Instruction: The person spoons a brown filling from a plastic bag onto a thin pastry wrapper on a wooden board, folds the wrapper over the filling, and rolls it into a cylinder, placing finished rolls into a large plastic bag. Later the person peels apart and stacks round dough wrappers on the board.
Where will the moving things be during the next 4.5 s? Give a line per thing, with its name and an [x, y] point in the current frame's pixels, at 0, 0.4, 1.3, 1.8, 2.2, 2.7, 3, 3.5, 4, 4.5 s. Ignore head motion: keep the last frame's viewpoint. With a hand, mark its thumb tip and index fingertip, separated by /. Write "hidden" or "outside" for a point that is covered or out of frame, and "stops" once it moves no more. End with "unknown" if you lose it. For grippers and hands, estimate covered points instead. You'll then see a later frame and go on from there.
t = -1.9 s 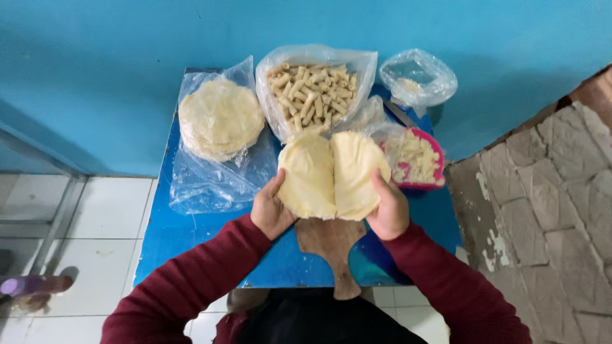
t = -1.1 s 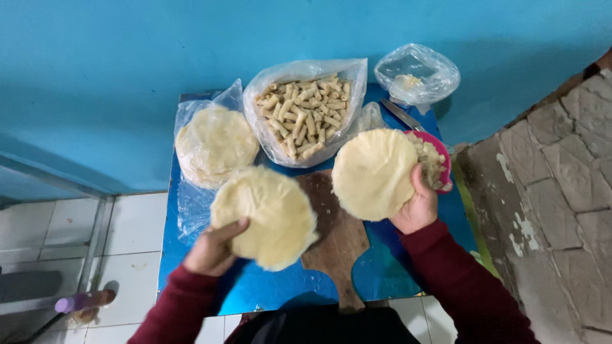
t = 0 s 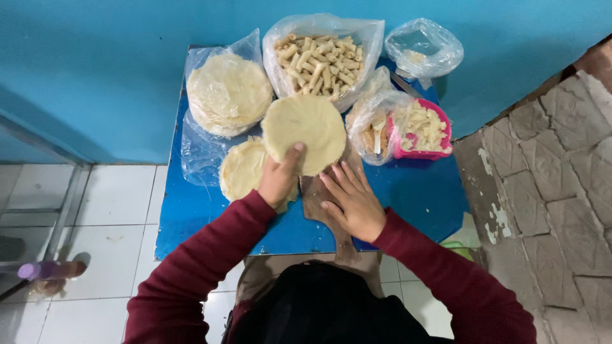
stack of round dough wrappers: [304, 133] [312, 140] [327, 174] [271, 114] [286, 119] [304, 137] [322, 148] [318, 143] [318, 148] [328, 163]
thin round dough wrapper: hidden hidden [333, 144] [393, 128] [330, 187] [330, 195] stops
thin round dough wrapper: hidden hidden hidden hidden hidden hidden hidden hidden [317, 152] [333, 136]
left hand: [298, 148]/[304, 136] [274, 146]/[310, 133] [315, 161]/[330, 160] [243, 116]/[262, 100] [261, 120]/[281, 110] [279, 139]/[302, 128] [283, 151]/[319, 142] [306, 165]/[319, 149] [314, 164]/[326, 156] [302, 152]/[320, 144]
right hand: [324, 206]/[323, 175] [327, 189]/[332, 176] [339, 150]/[345, 145] [413, 98]/[409, 101] [332, 169]/[331, 157] [353, 147]/[355, 137] [316, 191]/[318, 178] [325, 177]/[325, 172] [328, 164]/[328, 153] [367, 128]/[361, 133]

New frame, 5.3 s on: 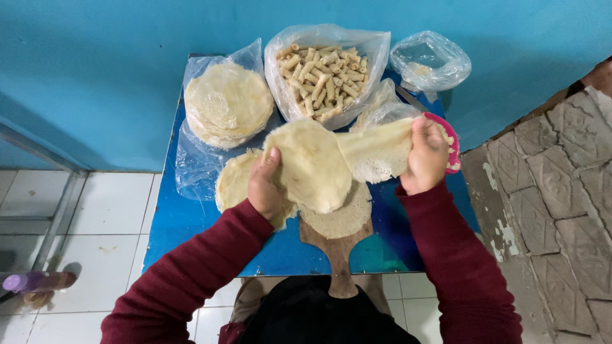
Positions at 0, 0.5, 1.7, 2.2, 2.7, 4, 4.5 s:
stack of round dough wrappers: [308, 165] [268, 137] [318, 163] [317, 162] [319, 169] [312, 183] [270, 155]
thin round dough wrapper: [378, 151] [355, 190] [338, 217] [338, 217] [338, 217] [338, 217] hidden
thin round dough wrapper: hidden hidden hidden hidden [325, 172] [378, 156] [346, 197]
left hand: [274, 148]/[293, 137] [231, 133]/[245, 117] [303, 189]/[314, 158] [308, 202]/[315, 151] [316, 200]/[318, 159] [282, 163]/[297, 145] [242, 141]/[256, 121]
right hand: [423, 120]/[413, 121] [382, 149]/[373, 153] [321, 202]/[322, 195] [322, 196]/[324, 190] [336, 180]/[336, 176] [401, 125]/[386, 122] [364, 169]/[355, 172]

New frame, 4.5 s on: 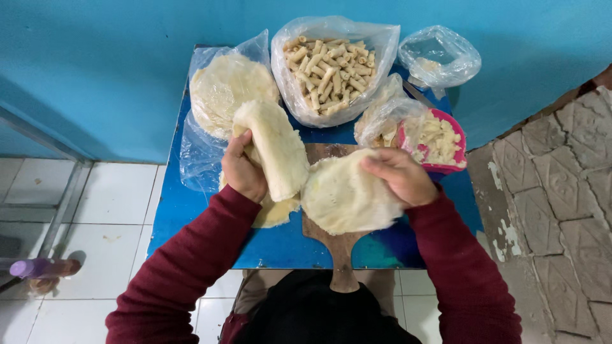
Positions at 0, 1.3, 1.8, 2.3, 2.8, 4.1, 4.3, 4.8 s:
stack of round dough wrappers: [274, 148] [306, 143] [322, 157] [322, 157] [318, 156] [294, 173] [269, 162] [268, 160]
thin round dough wrapper: [350, 192] [337, 200] [337, 200] [337, 200] [337, 200] [337, 200] [337, 200] hidden
thin round dough wrapper: hidden hidden hidden hidden [326, 162] [383, 147] [396, 145] [337, 196]
left hand: [247, 133]/[261, 113] [284, 149]/[289, 128] [305, 189]/[318, 143] [319, 190]/[322, 146] [321, 178]/[323, 151] [267, 154]/[285, 143] [255, 141]/[274, 134] [250, 143]/[268, 136]
right hand: [369, 165]/[360, 168] [341, 174]/[352, 166] [327, 189]/[331, 178] [336, 180]/[334, 179] [338, 178]/[338, 176] [415, 123]/[390, 120] [425, 122]/[401, 116] [339, 185]/[332, 161]

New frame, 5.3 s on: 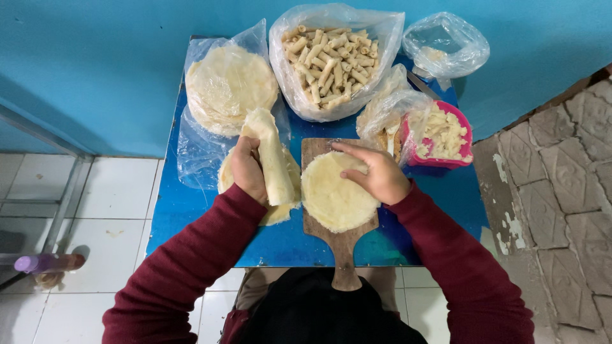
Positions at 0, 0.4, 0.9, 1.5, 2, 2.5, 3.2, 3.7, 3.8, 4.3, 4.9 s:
stack of round dough wrappers: [270, 156] [271, 157] [268, 157] [269, 158] [270, 158] [306, 143] [326, 151] [331, 153] [330, 153] [328, 170] [324, 165]
thin round dough wrapper: [339, 191] [343, 206] stops
left hand: [255, 138]/[270, 130] [255, 140]/[273, 134] [255, 141]/[272, 135] [254, 140]/[271, 134] [254, 142]/[271, 134] [284, 145]/[293, 129] [317, 180]/[327, 149] [328, 190]/[331, 152] [327, 190]/[332, 153] [324, 188]/[330, 157] [329, 176]/[331, 154]
right hand: [341, 174]/[336, 143] [324, 204]/[336, 191] [323, 214]/[328, 210] [315, 211]/[324, 206] [312, 212]/[318, 208] [336, 186]/[343, 176] [334, 183]/[334, 172] [337, 179]/[336, 175] [337, 179]/[338, 176] [360, 155]/[355, 157] [344, 168]/[344, 149]

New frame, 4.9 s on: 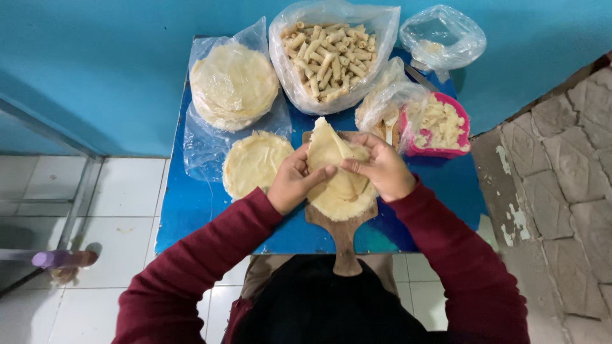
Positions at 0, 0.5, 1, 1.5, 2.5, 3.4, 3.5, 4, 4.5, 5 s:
stack of round dough wrappers: [325, 158] [317, 203] [296, 208] [235, 203] [236, 204] [258, 216] [267, 220] [289, 205] [302, 205] [304, 205]
thin round dough wrapper: [348, 164] [347, 216] [355, 216] [380, 179] [338, 175] [340, 174] [341, 175] [339, 183] stops
left hand: [330, 168]/[332, 147] [300, 188]/[312, 185] [267, 195]/[278, 188] [212, 188]/[223, 174] [213, 190]/[223, 178] [241, 199]/[251, 188] [251, 202]/[258, 187] [280, 218]/[286, 198] [311, 230]/[302, 197] [310, 230]/[306, 201]
right hand: [345, 161]/[344, 142] [348, 182]/[329, 175] [365, 172]/[357, 171] [370, 141]/[369, 143] [349, 164]/[355, 139] [359, 162]/[360, 139] [359, 162]/[360, 138] [349, 177]/[356, 161] [330, 225]/[326, 220] [329, 227]/[330, 226]

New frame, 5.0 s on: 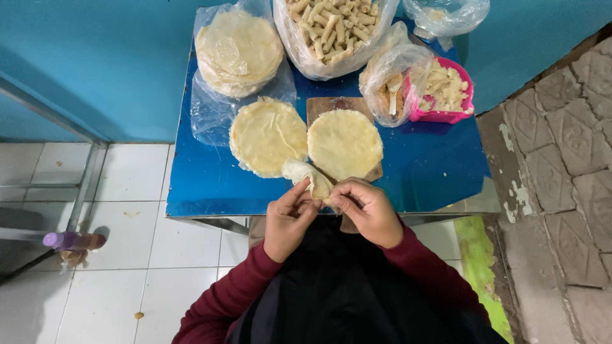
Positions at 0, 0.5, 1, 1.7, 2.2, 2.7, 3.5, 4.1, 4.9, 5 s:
stack of round dough wrappers: [308, 179] [313, 184] [313, 185] [316, 187] [324, 193] [288, 185] [258, 193] [263, 185] [320, 119] [330, 103]
thin round dough wrapper: hidden hidden hidden [326, 186] [336, 187] [379, 165] [342, 141] stops
left hand: [315, 204]/[310, 176] [320, 207]/[316, 180] [330, 200]/[328, 195] [315, 185]/[324, 168] [288, 180]/[305, 170] [242, 177]/[261, 165] [238, 175]/[253, 174] [263, 175]/[246, 186] [353, 78]/[338, 73] [368, 66]/[353, 59]
right hand: [334, 199]/[334, 199] [341, 197]/[340, 194] [332, 202]/[329, 162] [335, 182]/[336, 180] [361, 166]/[337, 165] [424, 142]/[389, 135] [349, 136]/[350, 101] [357, 154]/[361, 142] [351, 175]/[351, 171] [353, 173]/[354, 170]

